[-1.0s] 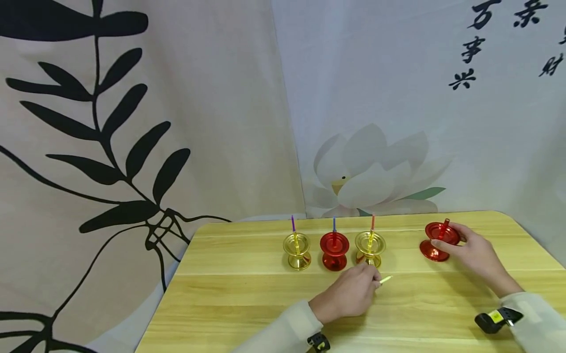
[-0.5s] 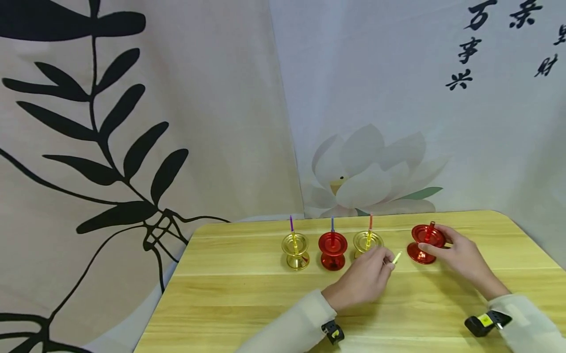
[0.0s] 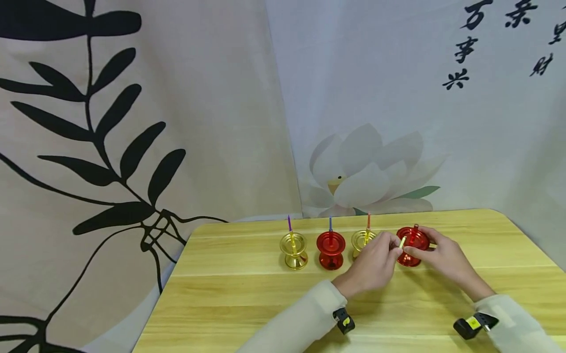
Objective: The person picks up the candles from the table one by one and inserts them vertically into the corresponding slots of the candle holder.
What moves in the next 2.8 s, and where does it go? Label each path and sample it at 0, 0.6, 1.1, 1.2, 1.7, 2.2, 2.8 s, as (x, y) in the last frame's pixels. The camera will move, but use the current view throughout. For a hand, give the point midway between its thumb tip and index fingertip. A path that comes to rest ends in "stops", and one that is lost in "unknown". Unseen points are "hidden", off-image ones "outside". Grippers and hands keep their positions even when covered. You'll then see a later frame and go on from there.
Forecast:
red candle holder: (412, 244) (405, 247) (404, 248) (404, 248) (405, 249) (404, 249) (397, 247)
thin pale yellow candle: (402, 242) (400, 222) stops
left hand: (394, 247) (394, 225) (396, 222) (397, 222) (397, 225) (395, 227) (370, 264)
right hand: (406, 237) (394, 241) stops

